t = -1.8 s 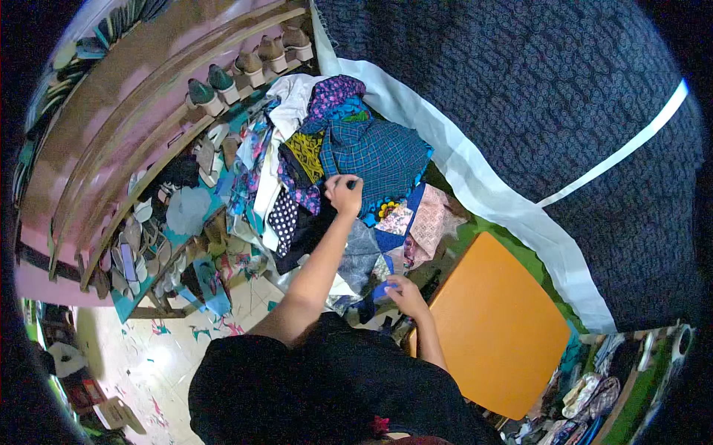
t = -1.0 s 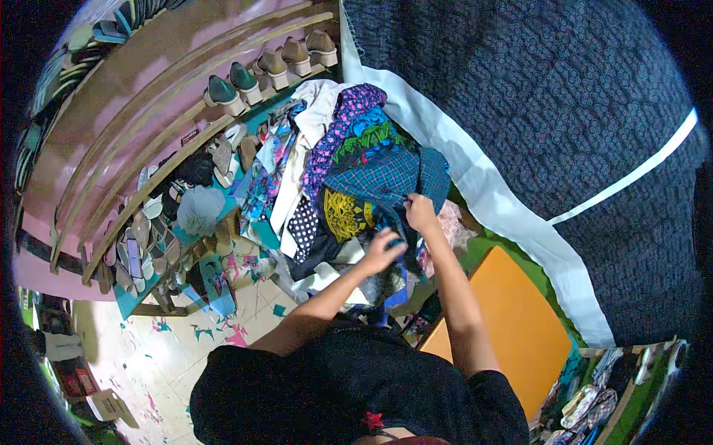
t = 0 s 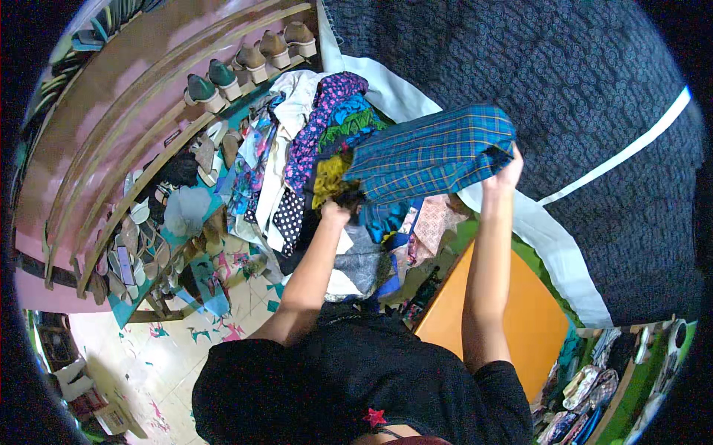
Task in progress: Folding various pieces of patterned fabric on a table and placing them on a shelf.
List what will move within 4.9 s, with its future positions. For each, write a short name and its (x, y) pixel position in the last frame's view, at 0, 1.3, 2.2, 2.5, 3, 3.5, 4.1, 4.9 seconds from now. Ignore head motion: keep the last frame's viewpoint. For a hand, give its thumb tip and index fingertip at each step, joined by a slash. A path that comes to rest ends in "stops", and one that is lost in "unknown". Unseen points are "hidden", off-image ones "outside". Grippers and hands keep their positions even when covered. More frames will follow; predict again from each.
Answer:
blue plaid fabric: (432, 154) (469, 287) (566, 309) (622, 300) (515, 323) (499, 331) (493, 326) (494, 325)
left hand: (332, 187)/(344, 177) (431, 305)/(436, 277) (594, 266)/(603, 252) (621, 244)/(632, 249) (440, 313)/(451, 311) (419, 339)/(421, 321) (461, 274)/(456, 251) (478, 239)/(474, 230)
right hand: (511, 135)/(498, 123) (491, 316)/(483, 308) (601, 342)/(607, 336) (617, 366)/(626, 364) (517, 394)/(523, 388) (500, 395)/(502, 394) (531, 348)/(536, 348) (534, 349)/(538, 346)

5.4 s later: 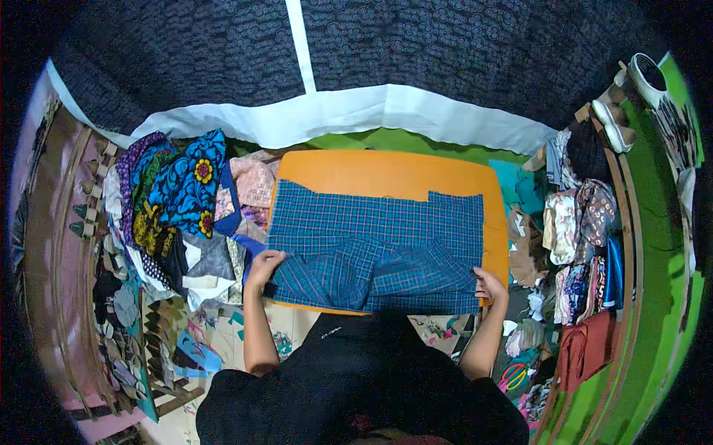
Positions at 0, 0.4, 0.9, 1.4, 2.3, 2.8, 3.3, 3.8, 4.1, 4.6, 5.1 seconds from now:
blue plaid fabric: (375, 247) (367, 250) (370, 250) (377, 250) (381, 243) (378, 189) (379, 67) (363, 153) (367, 168) (382, 129) (371, 230)
left hand: (277, 252)/(272, 248) (267, 250)/(269, 254) (270, 226)/(271, 223) (276, 199)/(274, 201) (286, 192)/(276, 190) (267, 132)/(260, 138) (219, 52)/(215, 51) (193, 85)/(192, 82) (222, 102)/(221, 104) (217, 112)/(218, 109) (251, 248)/(250, 245)
right hand: (476, 270)/(472, 279) (444, 263)/(455, 259) (489, 249)/(488, 240) (472, 216)/(479, 216) (472, 206)/(483, 208) (492, 161)/(499, 161) (546, 111)/(553, 105) (535, 137)/(538, 134) (532, 139)/(532, 131) (550, 164)/(558, 157) (486, 289)/(487, 275)

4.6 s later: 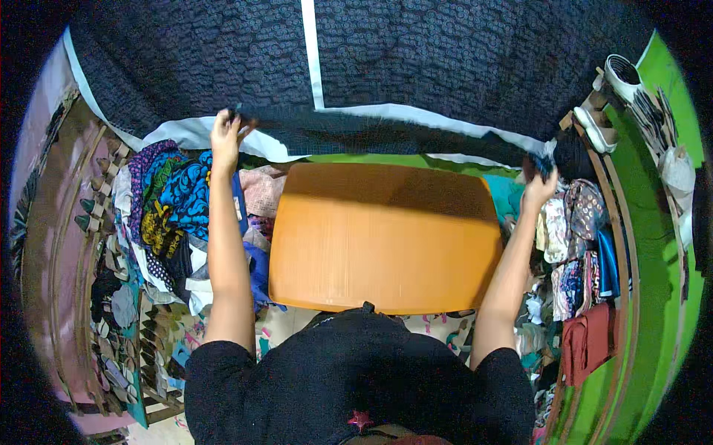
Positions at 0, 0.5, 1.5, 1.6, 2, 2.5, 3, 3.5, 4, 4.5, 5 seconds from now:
blue plaid fabric: (384, 136) (373, 235) (376, 237) (374, 236) (371, 237) (413, 234) (417, 244) (424, 247) (424, 242) (437, 247) (424, 248)
left hand: (239, 116)/(240, 114) (258, 250)/(257, 248) (288, 236)/(269, 228) (283, 238)/(261, 231) (275, 224)/(276, 225) (425, 247)/(425, 240) (374, 241)/(360, 236) (386, 247)/(385, 245) (401, 237)/(404, 235) (433, 247)/(429, 246) (409, 252)/(407, 250)
right hand: (536, 166)/(543, 159) (484, 292)/(485, 278) (426, 250)/(438, 235) (401, 254)/(410, 236) (360, 260)/(374, 236) (460, 238)/(435, 235) (451, 245)/(455, 238) (464, 264)/(472, 253) (405, 260)/(412, 241) (449, 216)/(437, 218) (415, 241)/(416, 235)

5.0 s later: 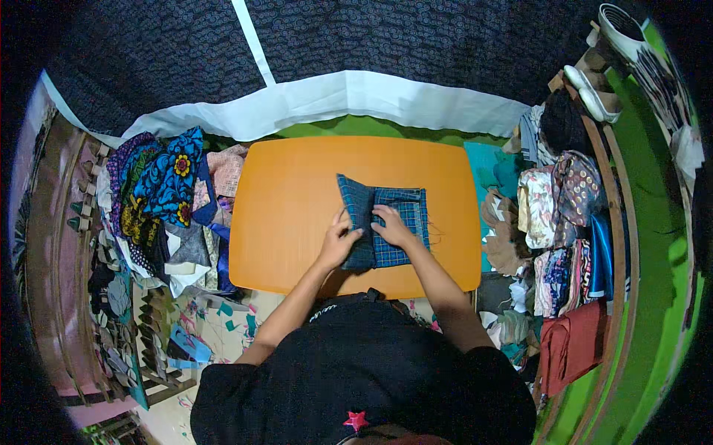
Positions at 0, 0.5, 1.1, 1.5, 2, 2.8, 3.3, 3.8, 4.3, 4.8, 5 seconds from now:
blue plaid fabric: (381, 226) (401, 226) (397, 229) (401, 271) (447, 346) (578, 348) (600, 324) (605, 338) (609, 345) (604, 352) (602, 347)
left hand: (359, 232)/(358, 229) (397, 242)/(399, 227) (389, 230)/(391, 232) (394, 257)/(404, 265) (442, 317)/(446, 326) (589, 317)/(599, 308) (587, 330)/(599, 312) (585, 330)/(593, 317) (584, 332)/(589, 309) (574, 355)/(588, 350) (565, 359)/(580, 351)
right hand: (374, 218)/(377, 211) (414, 215)/(416, 211) (414, 221)/(428, 214) (425, 269)/(413, 265) (474, 356)/(471, 341) (593, 351)/(591, 340) (606, 331)/(611, 325) (603, 355)/(603, 348) (592, 359)/(600, 355) (586, 358)/(598, 356) (598, 347)/(606, 341)

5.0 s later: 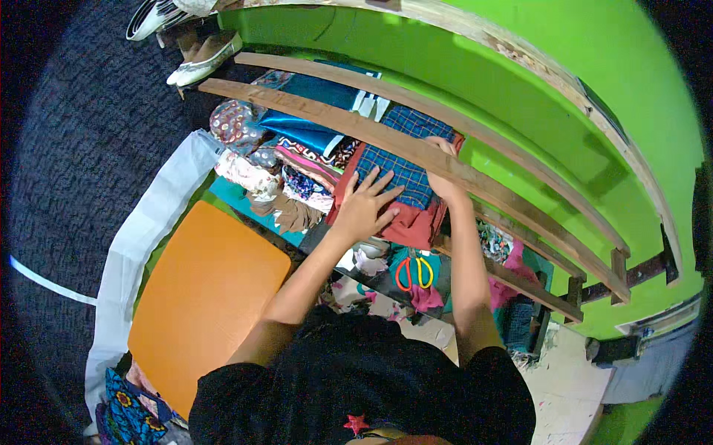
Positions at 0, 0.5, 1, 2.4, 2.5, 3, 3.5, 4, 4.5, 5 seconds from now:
blue plaid fabric: (403, 158) (398, 164) (386, 179) stops
blue floral fabric with gold border: (129, 407) (129, 407) (129, 407) (129, 407) (129, 407) (140, 417) (160, 397) (111, 340) (169, 332) (173, 323)
left hand: (396, 211)/(402, 187) (398, 224)/(397, 197) (266, 305)/(259, 288) (178, 439)/(178, 441) (168, 443)/outside (141, 434)/(141, 435) (162, 415)/(161, 414) (149, 412)/(147, 409) (173, 393)/(171, 388) (167, 380)/(165, 380)
right hand: (423, 158)/(422, 144) (392, 151)/(394, 125) (322, 254)/(321, 223) (193, 426)/(186, 418) (187, 427)/(181, 418) (173, 428)/(169, 416) (158, 399)/(163, 393) (108, 353)/(105, 337) (187, 344)/(195, 330) (178, 359)/(163, 351)

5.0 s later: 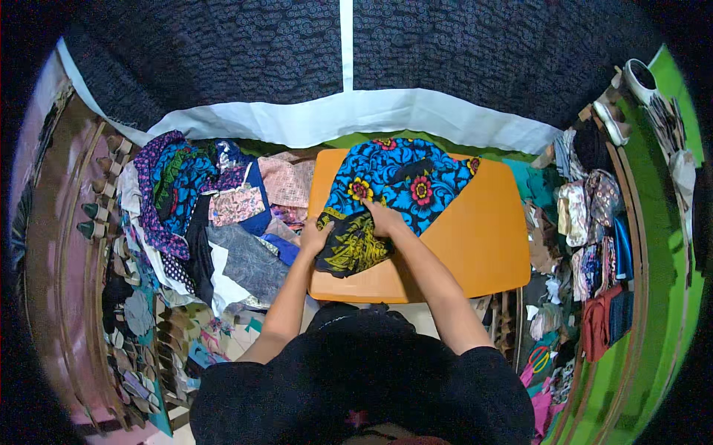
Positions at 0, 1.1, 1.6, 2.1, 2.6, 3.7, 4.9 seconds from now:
blue floral fabric with gold border: (392, 196) (397, 222) (386, 232) (384, 228) (390, 228) (394, 219) (386, 235)
left hand: (331, 223)/(323, 218) (318, 248)/(313, 246) (316, 284)/(307, 278) (409, 309)/(413, 280) (360, 257)/(360, 251) (368, 224)/(361, 213) (324, 294)/(323, 291)
right hand: (375, 227)/(366, 203) (455, 239)/(465, 241) (478, 252)/(483, 255) (431, 273)/(446, 251) (448, 275)/(457, 272) (461, 149)/(462, 151) (449, 284)/(475, 284)

